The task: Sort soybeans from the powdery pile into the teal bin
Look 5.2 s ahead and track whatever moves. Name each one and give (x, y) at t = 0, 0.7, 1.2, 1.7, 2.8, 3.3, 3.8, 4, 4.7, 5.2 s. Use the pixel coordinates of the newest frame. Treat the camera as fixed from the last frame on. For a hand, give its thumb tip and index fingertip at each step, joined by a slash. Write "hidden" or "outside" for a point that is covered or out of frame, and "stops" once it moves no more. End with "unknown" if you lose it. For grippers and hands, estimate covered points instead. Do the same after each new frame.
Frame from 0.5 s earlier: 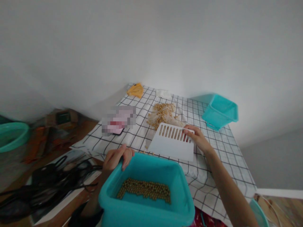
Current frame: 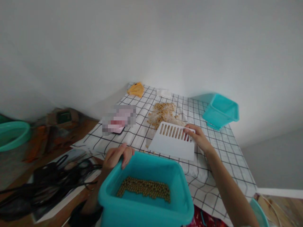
teal bin containing soybeans: (147, 189) (147, 191) (145, 190) (138, 188) hidden (123, 189) (160, 193) (159, 193) stops
white slotted plastic scraper: (174, 141) (174, 139) (170, 138) (164, 142) (164, 140) (165, 140) (186, 124) (192, 119) (186, 129) (185, 130)
left hand: (126, 143)/(123, 168) (127, 142)/(122, 167) (126, 142)/(121, 167) (121, 149)/(119, 163) unknown
right hand: (184, 130)/(185, 135) (184, 128)/(185, 135) (183, 128)/(183, 134) (175, 131)/(176, 137) (175, 129)/(176, 135) (179, 129)/(179, 134) unknown

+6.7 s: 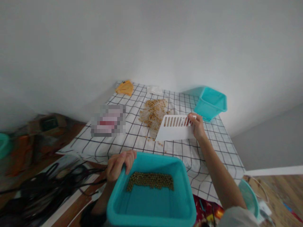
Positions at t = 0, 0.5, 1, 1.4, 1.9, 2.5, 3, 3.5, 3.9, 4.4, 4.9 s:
teal bin containing soybeans: (151, 189) (152, 189) (152, 190) (154, 191) (167, 191) (167, 191) (167, 192) (149, 190) (146, 191) stops
white slotted plastic scraper: (176, 128) (175, 129) (176, 131) (174, 132) (172, 137) (171, 142) (174, 133) (177, 128) (175, 131) (174, 130) (171, 130)
left hand: (124, 152)/(126, 175) (125, 152)/(127, 176) (125, 152)/(127, 175) (127, 151)/(129, 175) (138, 152)/(139, 176) (138, 153)/(140, 177) (139, 153)/(139, 176) (121, 148)/(124, 173) (118, 152)/(122, 175) stops
right hand: (188, 115)/(188, 124) (188, 115)/(188, 124) (186, 116)/(187, 125) (181, 118)/(183, 124) (178, 123)/(180, 127) (178, 131)/(181, 134) (184, 121)/(186, 125) (187, 116)/(188, 120) (184, 119)/(185, 122) stops

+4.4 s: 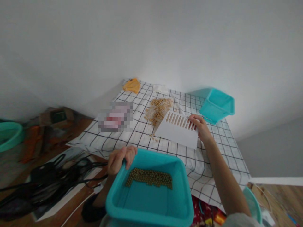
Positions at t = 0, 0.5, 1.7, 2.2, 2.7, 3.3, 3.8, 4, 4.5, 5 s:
teal bin containing soybeans: (150, 187) (150, 188) (150, 189) (146, 187) (136, 185) stops
white slotted plastic scraper: (178, 130) (176, 130) (174, 130) (173, 132) (171, 133) (162, 136) (159, 138) (160, 137) (157, 138) (161, 135)
left hand: (124, 148)/(126, 170) (124, 148)/(126, 171) (123, 147)/(126, 171) (121, 146)/(123, 169) (111, 144)/(114, 167) (112, 142)/(112, 165) stops
right hand: (189, 119)/(190, 123) (187, 120)/(189, 124) (185, 120)/(187, 124) (185, 120)/(186, 125) (182, 121)/(183, 126) (176, 128)/(174, 128) (176, 127)/(168, 125) (176, 126)/(169, 125) (172, 127)/(166, 128) (179, 122)/(173, 124)

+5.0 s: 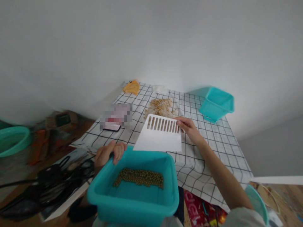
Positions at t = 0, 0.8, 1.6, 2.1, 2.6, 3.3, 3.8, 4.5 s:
teal bin containing soybeans: (135, 185) (160, 187) (160, 184) (160, 184) (160, 183) (160, 184) (147, 181) (147, 179)
white slotted plastic scraper: (160, 134) (169, 121) (177, 115) (181, 113) (179, 114) (178, 116) stops
left hand: (114, 141)/(115, 164) (134, 143)/(136, 166) (132, 144)/(134, 167) (132, 144)/(135, 168) (133, 145)/(136, 169) (133, 145)/(135, 168) (122, 143)/(125, 167) (123, 139)/(124, 164)
right hand: (177, 121)/(172, 123) (186, 115)/(181, 115) (195, 112)/(190, 112) (199, 111)/(194, 110) (197, 112)/(192, 110) (196, 113)/(191, 112) (196, 113)/(191, 112) (191, 115)/(188, 113)

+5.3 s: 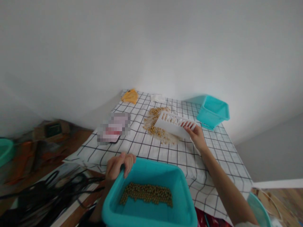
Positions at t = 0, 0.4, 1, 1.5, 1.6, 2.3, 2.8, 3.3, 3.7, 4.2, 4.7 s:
teal bin containing soybeans: (150, 193) (150, 192) (149, 192) (151, 193) (150, 194) (146, 194) (139, 195) (139, 197) (147, 196) (159, 193) (158, 194)
white slotted plastic scraper: (176, 125) (176, 125) (173, 127) (166, 141) (166, 143) (164, 144) (160, 145) (160, 145) (169, 131) (164, 142) (164, 146)
left hand: (124, 152)/(124, 179) (124, 152)/(125, 179) (124, 153)/(124, 179) (123, 152)/(125, 178) (123, 152)/(124, 179) (121, 154)/(120, 181) (116, 150)/(113, 176) (117, 150)/(114, 177) (123, 149)/(120, 175) (134, 149)/(131, 175) (134, 149)/(130, 175)
right hand: (184, 127)/(181, 126) (187, 126)/(185, 126) (185, 129)/(181, 127) (178, 137)/(174, 137) (179, 136)/(174, 137) (177, 134)/(172, 136) (173, 135)/(168, 137) (176, 133)/(172, 136) (184, 124)/(181, 126) (177, 130)/(174, 134) (176, 133)/(172, 137)

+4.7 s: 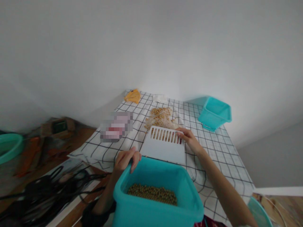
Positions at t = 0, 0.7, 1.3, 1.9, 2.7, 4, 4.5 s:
white slotted plastic scraper: (165, 145) (168, 141) (178, 126) (172, 130) (171, 131) (169, 138) (163, 146)
right hand: (177, 133)/(173, 137) (180, 130)/(178, 134) (193, 122)/(190, 124) (187, 125)/(183, 126) (187, 126)/(182, 127) (182, 128)/(178, 132) (174, 136)/(174, 141)

